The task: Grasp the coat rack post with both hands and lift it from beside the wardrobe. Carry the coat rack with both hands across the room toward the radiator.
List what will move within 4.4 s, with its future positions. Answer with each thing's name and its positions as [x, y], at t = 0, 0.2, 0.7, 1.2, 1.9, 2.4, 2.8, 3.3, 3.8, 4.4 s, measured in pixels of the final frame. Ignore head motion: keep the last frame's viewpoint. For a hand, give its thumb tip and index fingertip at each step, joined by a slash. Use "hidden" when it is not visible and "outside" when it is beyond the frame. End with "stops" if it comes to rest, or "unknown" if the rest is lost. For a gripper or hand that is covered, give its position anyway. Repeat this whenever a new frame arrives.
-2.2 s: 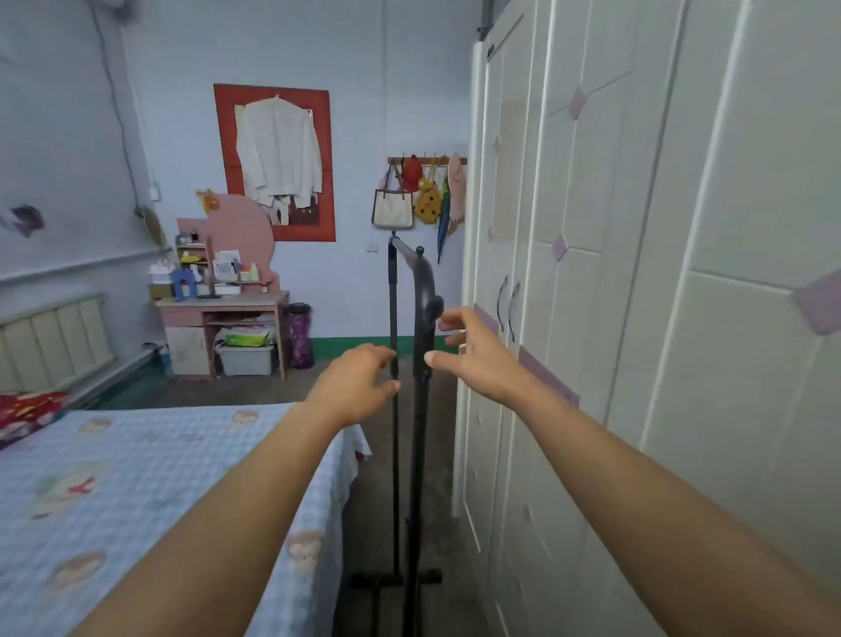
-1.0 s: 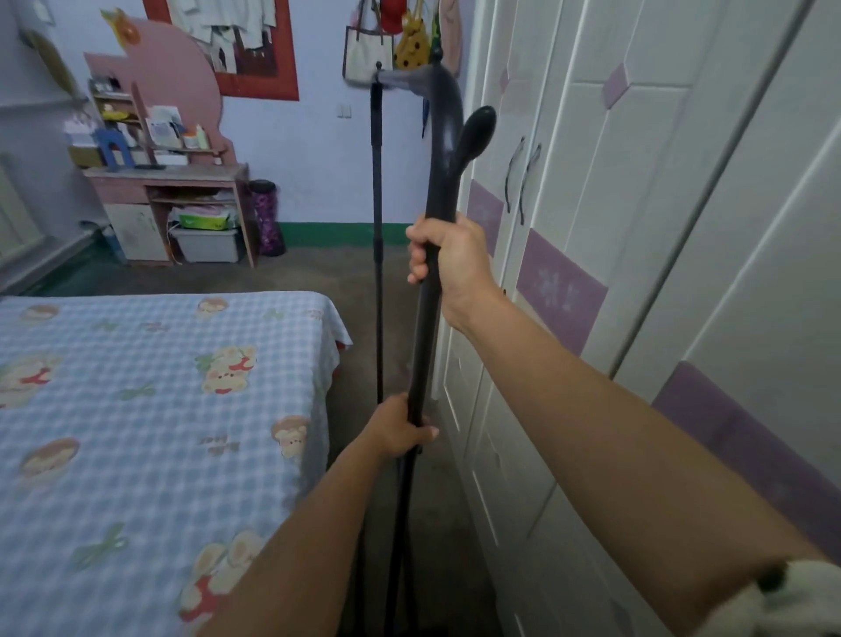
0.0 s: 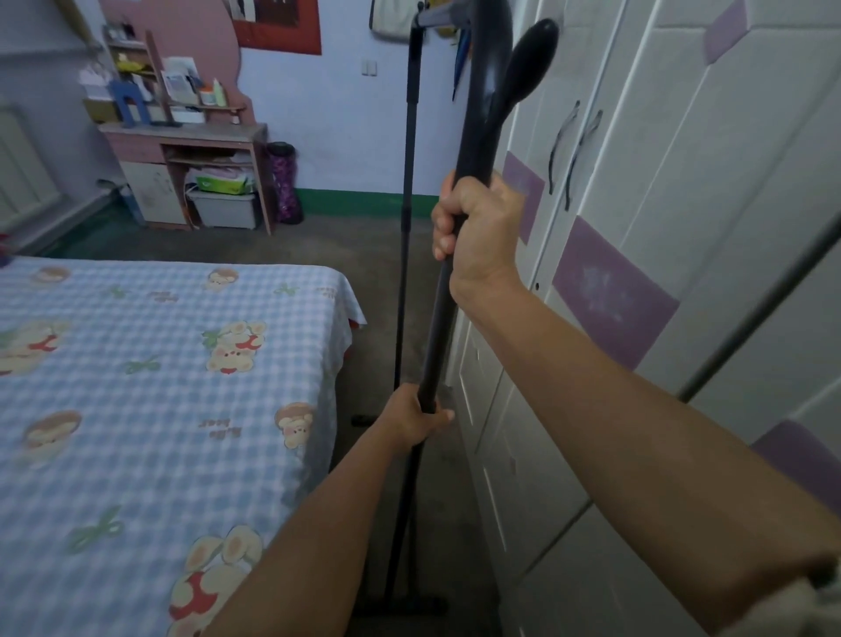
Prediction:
black metal coat rack: [438, 339] [443, 313] [435, 261] [413, 212] [412, 166] [399, 144] [394, 133] [390, 119] [377, 107] [360, 97]
left hand: [453, 412]/[438, 419] [455, 389]/[442, 395] [448, 337]/[437, 340] [427, 285]/[418, 285] [421, 233]/[414, 230] [409, 206]/[400, 202] [404, 191]/[396, 188] [398, 172]/[391, 173] [385, 158]/[380, 158] [368, 144]/[364, 145]
right hand: [443, 204]/[452, 203] [449, 185]/[454, 183] [439, 156]/[445, 151] [413, 124]/[418, 123] [410, 99]/[413, 100] [396, 88]/[399, 87] [391, 81]/[393, 79] [386, 74]/[388, 70] [373, 64]/[374, 61] [354, 61]/[354, 58]

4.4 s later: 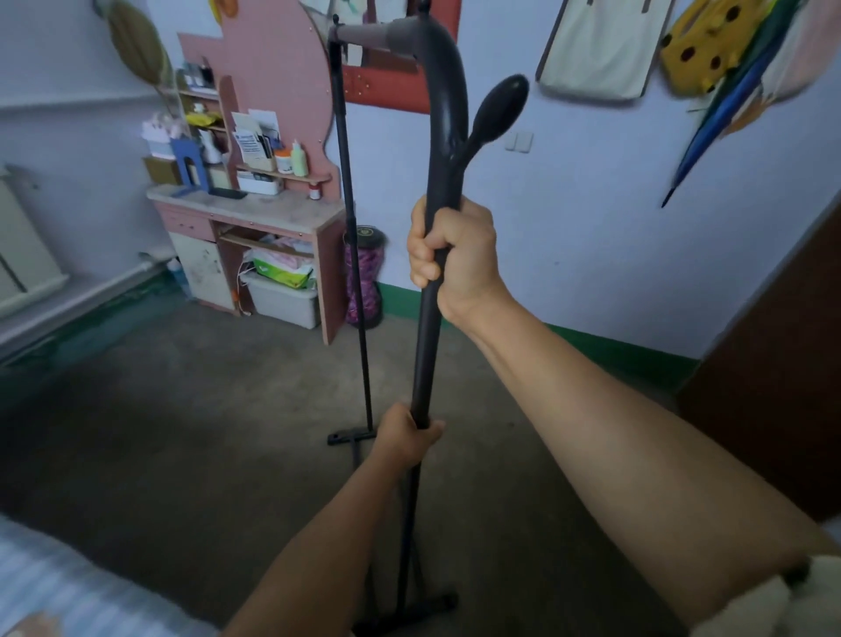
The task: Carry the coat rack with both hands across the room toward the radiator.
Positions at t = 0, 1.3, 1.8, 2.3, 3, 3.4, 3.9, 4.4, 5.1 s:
black metal coat rack: [426, 355] [348, 221] [307, 197] [272, 180] [203, 162] [168, 150] [126, 140] [81, 135] [67, 137]
left hand: [442, 424]/[429, 431] [364, 289]/[359, 287] [326, 258]/[320, 260] [294, 236]/[285, 238] [232, 218]/[224, 218] [200, 206]/[191, 205] [161, 196]/[154, 194] [123, 193]/[113, 188] [111, 192]/[104, 191]
right hand: [421, 249]/[421, 239] [339, 141]/[340, 138] [294, 124]/[296, 121] [255, 106]/[259, 106] [178, 93]/[178, 90] [140, 83]/[143, 81] [95, 75]/[97, 73] [41, 68]/[42, 66] [21, 69]/[26, 68]

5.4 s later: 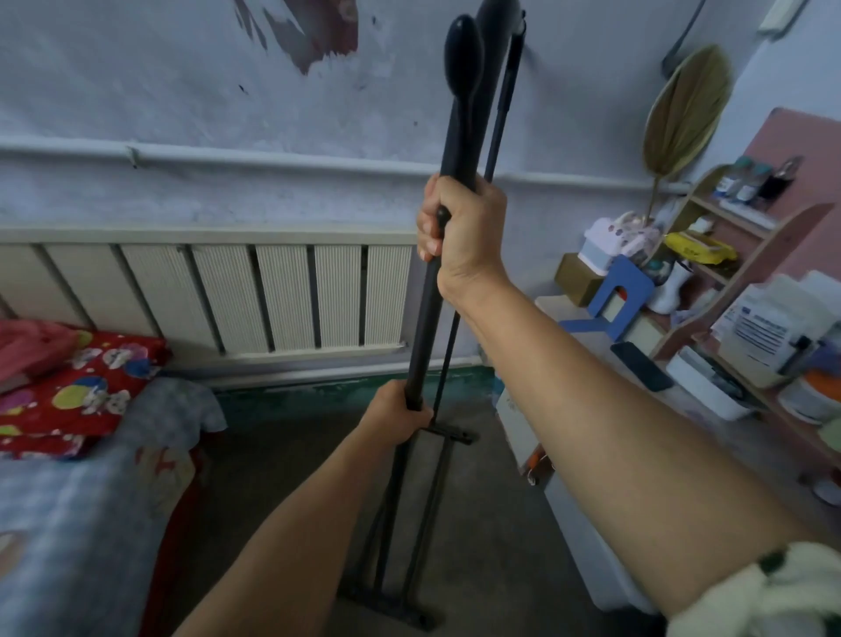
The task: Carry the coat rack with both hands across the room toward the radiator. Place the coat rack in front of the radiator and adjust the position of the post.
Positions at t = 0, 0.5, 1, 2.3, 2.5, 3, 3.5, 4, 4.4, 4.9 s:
black metal coat rack: [424, 335] [343, 310] [238, 298] [147, 243] [146, 238] [129, 220] [129, 201] [120, 188] [119, 181] [118, 182]
left hand: [428, 416]/[421, 413] [359, 395]/[352, 389] [273, 382]/[267, 373] [188, 326]/[186, 312] [190, 318]/[189, 305] [176, 300]/[171, 286] [172, 279]/[167, 268] [164, 264]/[158, 254] [163, 257]/[156, 246] [165, 255]/[154, 243]
right hand: [422, 205]/[433, 212] [317, 173]/[325, 180] [173, 154]/[169, 163] [53, 106]/[60, 112] [58, 102]/[66, 109] [43, 88]/[49, 91] [52, 77]/[53, 81] [47, 68]/[46, 70] [50, 65]/[50, 67] [45, 57]/[52, 67]

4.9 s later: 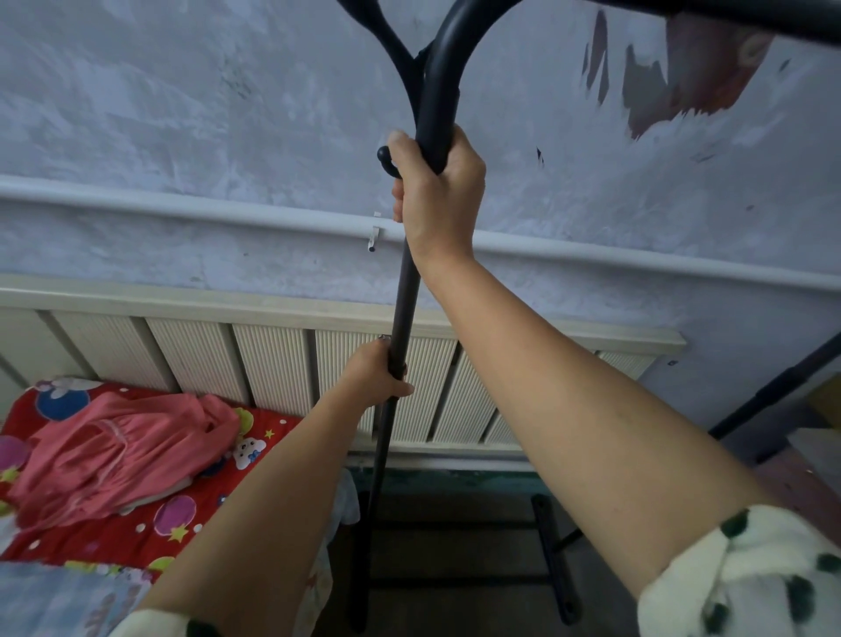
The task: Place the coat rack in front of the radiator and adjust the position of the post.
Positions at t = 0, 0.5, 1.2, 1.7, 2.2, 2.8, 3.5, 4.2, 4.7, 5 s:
black metal coat rack: [405, 307] [407, 301] [412, 319] outside [795, 358] [792, 374] [801, 381] [810, 374] [802, 389] [802, 389]
left hand: [415, 390]/[404, 372] [416, 375]/[391, 352] [577, 391]/[560, 382] [772, 434]/[743, 406] [797, 410]/[763, 373] [784, 406]/[785, 398] [780, 407]/[795, 401] [800, 399]/[780, 388] [792, 385]/[759, 359] [767, 379]/[740, 356]
right hand: [396, 142]/[409, 161] [403, 162]/[418, 164] [650, 240]/[635, 239] outside outside outside outside outside outside [833, 305]/outside

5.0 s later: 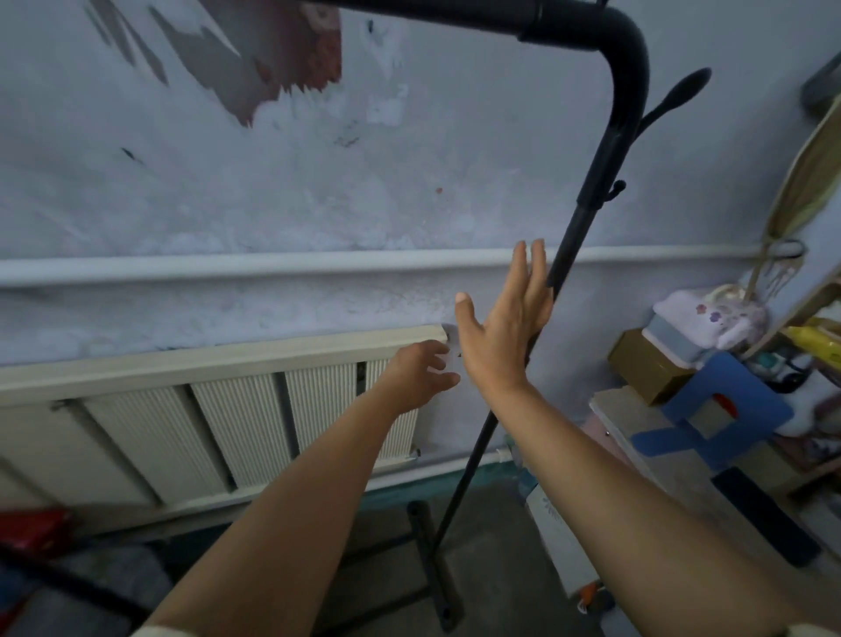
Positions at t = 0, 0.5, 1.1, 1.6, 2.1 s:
black metal coat rack: [490, 423] [490, 423] [10, 452] [37, 438] [45, 425]
left hand: [457, 377]/[446, 353] [159, 438]/[151, 458] outside outside outside
right hand: [463, 293]/[517, 245] [49, 367]/[69, 319] outside outside outside

